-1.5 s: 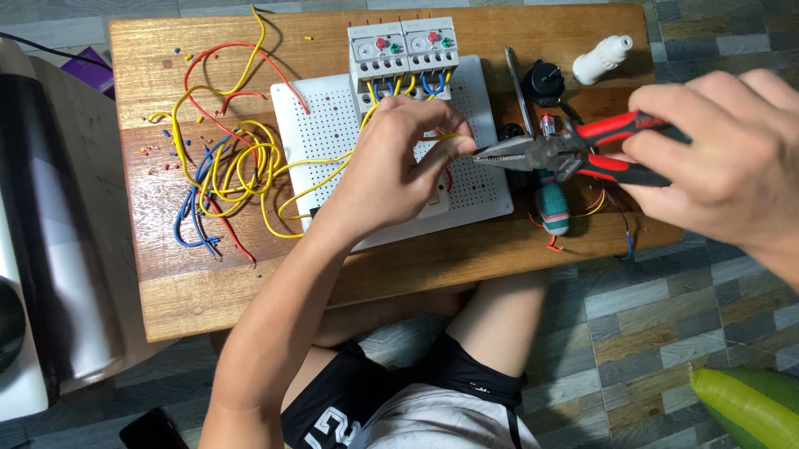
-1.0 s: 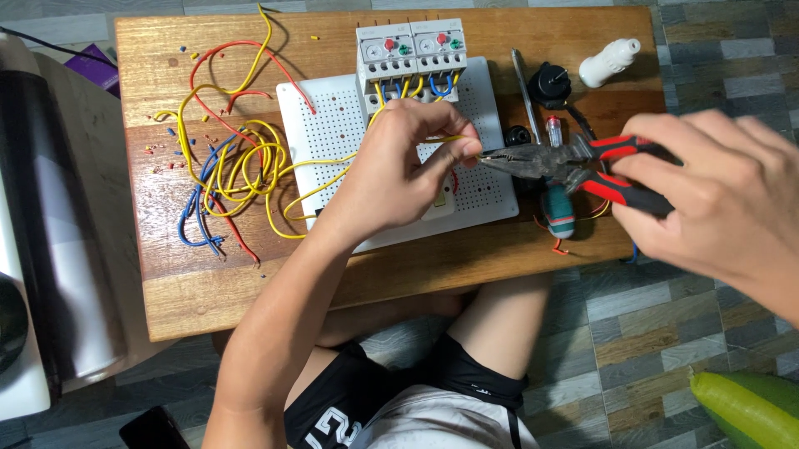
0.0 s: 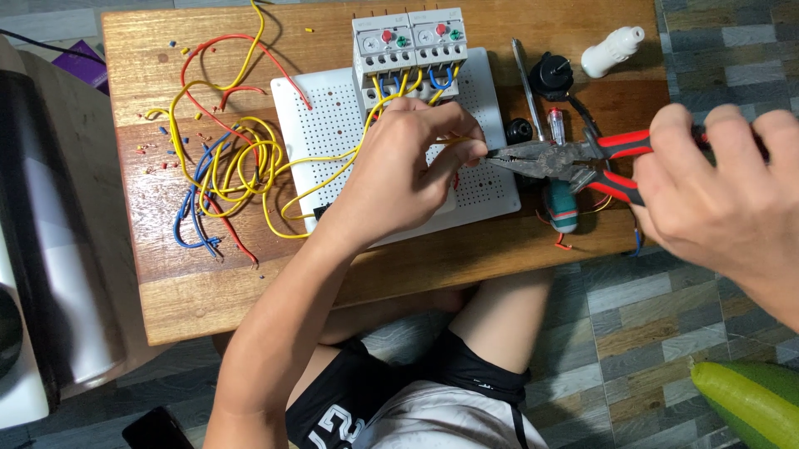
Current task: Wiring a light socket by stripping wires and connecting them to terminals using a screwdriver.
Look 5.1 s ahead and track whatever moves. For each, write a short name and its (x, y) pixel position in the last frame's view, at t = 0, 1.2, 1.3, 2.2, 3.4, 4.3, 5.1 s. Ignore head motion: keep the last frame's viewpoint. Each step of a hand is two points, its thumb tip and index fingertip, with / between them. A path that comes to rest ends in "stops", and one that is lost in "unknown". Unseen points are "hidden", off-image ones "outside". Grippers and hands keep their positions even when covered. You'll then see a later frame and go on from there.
red and black pliers: (583, 162) (585, 157) (585, 157) (580, 181) (584, 174) (586, 187) (578, 187)
right hand: (661, 165)/(687, 170) (639, 160)/(675, 176) (627, 187)/(633, 187) (633, 207)/(633, 241) (643, 166)/(686, 198) (611, 208)/(645, 254) (602, 211)/(632, 248)

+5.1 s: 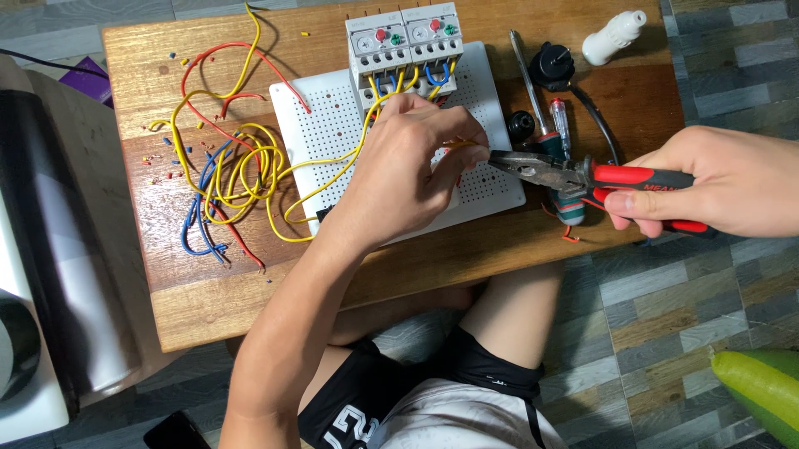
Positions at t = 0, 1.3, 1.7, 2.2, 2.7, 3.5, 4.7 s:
red and black pliers: (578, 177) (574, 154) (623, 188) (637, 160) (651, 120) (643, 128) (643, 128)
yellow wire: (457, 143) (449, 143) (441, 139) (464, 144) (484, 150) (463, 158) (455, 102)
black light socket body: (532, 166) (532, 166) (532, 166) (532, 166) (532, 166) (538, 161) (509, 76)
black light socket cap: (521, 125) (521, 125) (521, 125) (521, 125) (521, 125) (521, 125) (550, 93)
left hand: (477, 150)/(481, 153) (482, 145)/(470, 169) (484, 141)/(476, 158) (492, 147)/(484, 150) (482, 144)/(488, 146) (474, 171)/(483, 160) (459, 102)/(471, 97)
right hand: (604, 200)/(638, 236) (641, 120)/(674, 144) (649, 220)/(661, 249) (648, 198)/(666, 195) (649, 154)/(671, 145) (518, 185)/(553, 158) (520, 100)/(522, 49)

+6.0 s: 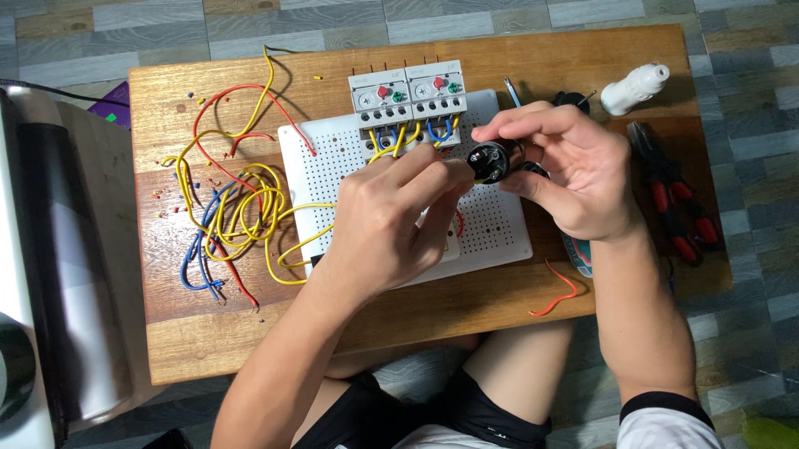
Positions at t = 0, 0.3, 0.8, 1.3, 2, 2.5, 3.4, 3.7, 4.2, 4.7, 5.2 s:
yellow wire: (476, 182) (475, 183) (479, 177) (498, 185) (495, 186) (496, 192) (435, 151) stops
black light socket body: (488, 162) (492, 166) (517, 166) (514, 167) (511, 171) (513, 173) (495, 172) (491, 169) (492, 172) (489, 176) (485, 175)
black light socket cap: (531, 172) (536, 175) (551, 174) (546, 173) (545, 172) (544, 175) (532, 184) (527, 187) (530, 177) (530, 181) hidden
left hand: (451, 181)/(465, 183) (456, 178)/(463, 185) (452, 171)/(465, 178) (471, 184)/(483, 189) (473, 187)/(476, 195) (474, 192)/(477, 197) (465, 189)/(471, 192) (462, 188)/(466, 190) (465, 191)/(462, 194) (464, 194)/(460, 196) (458, 194)/(460, 195)
right hand: (500, 181)/(507, 135) (495, 187)/(499, 131) (492, 183)/(522, 144) (482, 174)/(504, 146) (474, 176)/(518, 155) (474, 173)/(524, 156) (469, 202)/(476, 152) (480, 193)/(472, 156) (483, 192)/(476, 152) (475, 201)/(466, 158) (473, 205)/(459, 157)

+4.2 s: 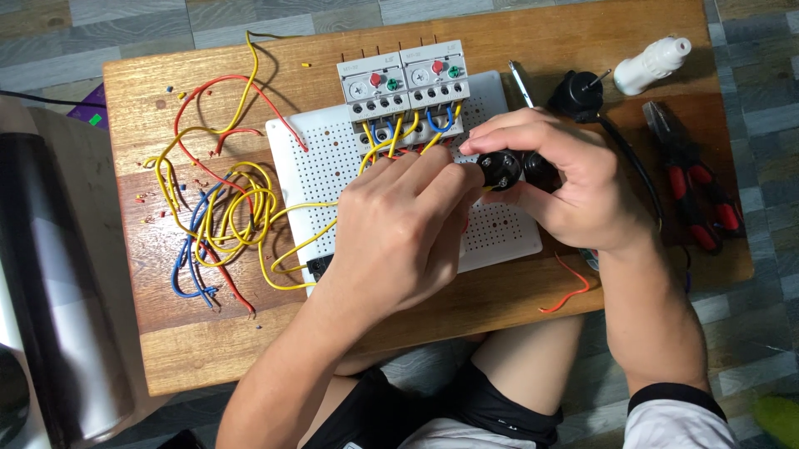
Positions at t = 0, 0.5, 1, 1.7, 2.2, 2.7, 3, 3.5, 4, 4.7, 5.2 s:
yellow wire: (431, 143) (430, 143) (430, 143) (429, 144) (488, 185) (507, 177) (498, 187) (486, 202) (472, 192) (466, 200) (483, 211)
black light socket body: (498, 170) (494, 173) (489, 173) (485, 173) (509, 172) (579, 181) (611, 206) (593, 264) (536, 299) (538, 345) (557, 330)
black light socket cap: (539, 170) (539, 174) hidden hidden (545, 172) (560, 174) (561, 188) (553, 185) (546, 183) (564, 226) (551, 243)
left hand: (467, 189)/(465, 192) (467, 191)/(462, 195) (460, 192)/(462, 194) (463, 188)/(461, 191) (460, 182)/(481, 190) (483, 184)/(492, 164) (503, 196)/(505, 127) (500, 210)/(490, 122) (493, 215)/(483, 114) (500, 230)/(496, 130) (456, 242)/(513, 134)
right hand: (488, 188)/(479, 144) (478, 198)/(468, 150) (477, 201)/(459, 149) (470, 200)/(456, 149) (463, 199)/(493, 144) (485, 205)/(512, 131) (480, 214)/(501, 154) (502, 249)/(515, 160) (593, 218)/(605, 193) (567, 239)/(540, 199) (484, 233)/(498, 178)

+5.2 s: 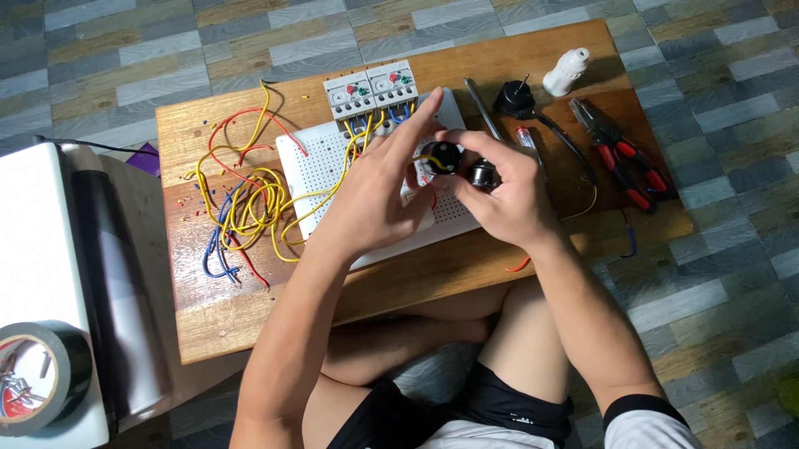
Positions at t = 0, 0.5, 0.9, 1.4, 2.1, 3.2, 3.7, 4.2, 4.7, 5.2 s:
yellow wire: (431, 158) (454, 170) (444, 179) (447, 167) (449, 174) (397, 167) (403, 159) (402, 172) (405, 175) (446, 159)
black light socket body: (441, 157) (478, 169) (474, 177) (448, 177) stops
black light socket cap: (482, 175) (503, 179) (504, 176) (490, 177) (474, 171) (431, 162) (430, 156) (430, 163) (434, 169) (415, 165)
left hand: (420, 193)/(435, 95) (439, 173)/(446, 174) (435, 168)/(440, 175) (439, 163)/(444, 167) (440, 165)/(441, 171) (450, 186)/(438, 133) (440, 178)/(442, 118) (448, 181)/(454, 142) (443, 190)/(449, 149) (430, 190)/(436, 152)
right hand: (436, 178)/(440, 137) (460, 174)/(471, 154) (462, 194)/(468, 170) (483, 192)/(473, 134) (478, 179)/(481, 103) (445, 174)/(452, 111) (461, 171)/(463, 128) (455, 167)/(445, 138) (452, 169)/(448, 132) (474, 159)/(489, 125)

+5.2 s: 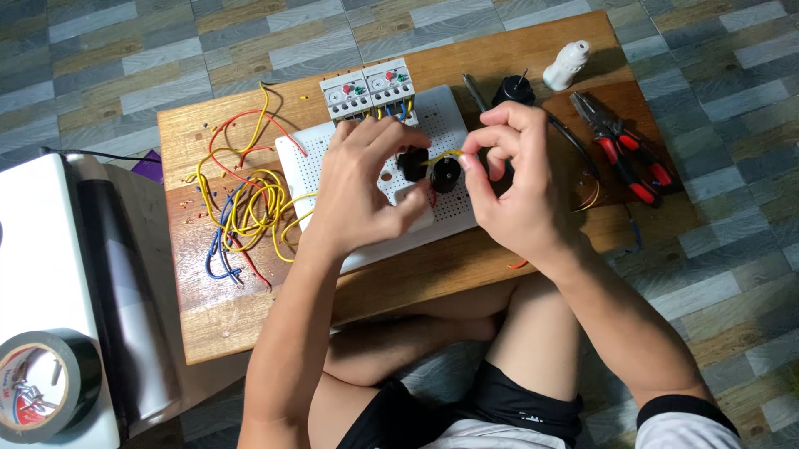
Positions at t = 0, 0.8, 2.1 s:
yellow wire: (443, 156) (439, 159) (432, 143)
black light socket body: (447, 175) (444, 168) (432, 122)
black light socket cap: (412, 163) (393, 127) (393, 127)
left hand: (428, 187)/(432, 149) (426, 162)/(436, 158) (419, 142)/(423, 143)
right hand: (471, 155)/(485, 121) (443, 189)/(443, 152) (437, 148)/(433, 115)

